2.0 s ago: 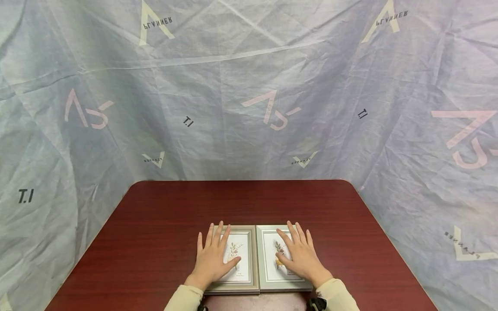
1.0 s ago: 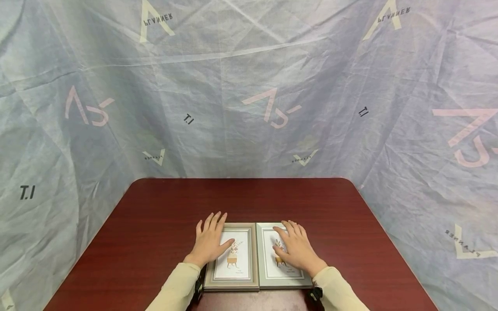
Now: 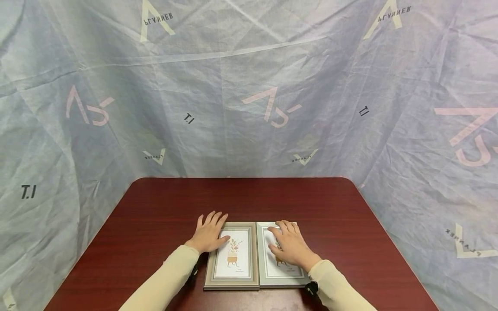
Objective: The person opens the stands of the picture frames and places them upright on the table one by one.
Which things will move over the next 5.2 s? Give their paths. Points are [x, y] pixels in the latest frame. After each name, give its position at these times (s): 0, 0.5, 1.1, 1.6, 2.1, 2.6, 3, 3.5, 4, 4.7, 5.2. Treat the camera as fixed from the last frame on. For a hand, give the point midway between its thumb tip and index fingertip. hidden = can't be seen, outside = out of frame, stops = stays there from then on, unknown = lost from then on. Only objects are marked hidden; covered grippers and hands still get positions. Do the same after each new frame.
right hand: [270, 238] [267, 239] [266, 240] [266, 241] [267, 240] [270, 239] [275, 236] [277, 235] [282, 234] [289, 230] [290, 230]

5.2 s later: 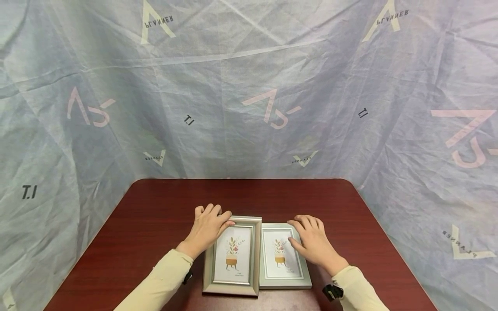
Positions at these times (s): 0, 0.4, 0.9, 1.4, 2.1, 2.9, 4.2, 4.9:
champagne-gold picture frame: [233, 255] [233, 253] [237, 246] [238, 233] [240, 229] [241, 225] [254, 231] [258, 233]
left hand: [232, 222] [233, 220] [237, 218] [238, 218] [236, 215] [235, 214] [242, 223] [245, 225]
right hand: [290, 231] [293, 230] [296, 228] [297, 228] [298, 226] [297, 221] [290, 211] [284, 211]

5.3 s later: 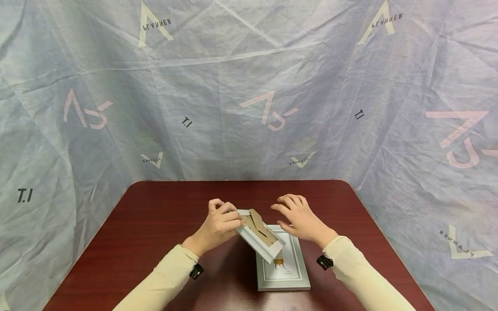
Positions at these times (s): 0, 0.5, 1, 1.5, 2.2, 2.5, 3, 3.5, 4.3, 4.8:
right hand: [276, 215] [269, 220] [263, 222] [262, 222] [262, 225] [263, 224] [264, 225] [264, 225] [268, 224] [270, 223]

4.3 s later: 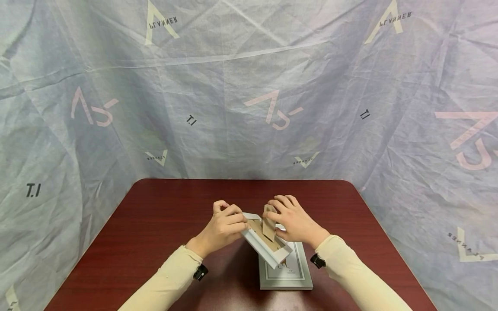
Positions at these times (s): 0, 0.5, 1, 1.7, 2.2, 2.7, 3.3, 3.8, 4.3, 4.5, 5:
champagne-gold picture frame: [265, 238] [264, 239] [263, 239] [263, 238] [262, 239] [261, 237] [257, 236] [255, 231] [254, 229] [253, 229] [250, 230]
left hand: [250, 230] [250, 230] [249, 231] [251, 230] [249, 231] [249, 229] [247, 227] [247, 222] [246, 219] stops
right hand: [271, 224] [273, 222] [272, 222] [272, 222] [277, 219] [283, 217] [292, 218] [295, 220] [295, 223] stops

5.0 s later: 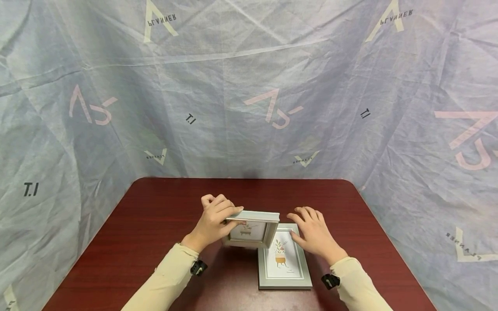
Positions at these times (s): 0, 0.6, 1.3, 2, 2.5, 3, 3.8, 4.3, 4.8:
champagne-gold picture frame: [248, 231] [246, 236] [244, 238] [245, 237] [245, 236] [245, 233] [244, 227] [241, 222] [236, 217]
left hand: [245, 216] [245, 215] [244, 215] [244, 212] [243, 210] [242, 207] [241, 202] [238, 197] [232, 191]
right hand: [291, 225] [288, 228] [282, 236] [274, 242] [273, 242] [272, 240] [269, 236] [267, 231] [261, 225]

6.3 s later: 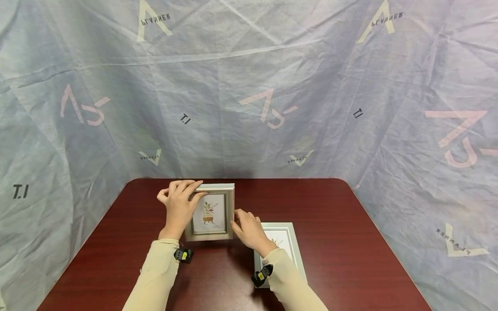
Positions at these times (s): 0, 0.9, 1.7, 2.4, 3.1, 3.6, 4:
champagne-gold picture frame: [209, 213] [198, 219] [194, 225] stops
left hand: [205, 188] [192, 193] [189, 199] [188, 199] [188, 198] [189, 197] [195, 197]
right hand: [233, 219] [221, 224] [218, 231] [218, 232] [217, 231] [223, 231] [232, 231]

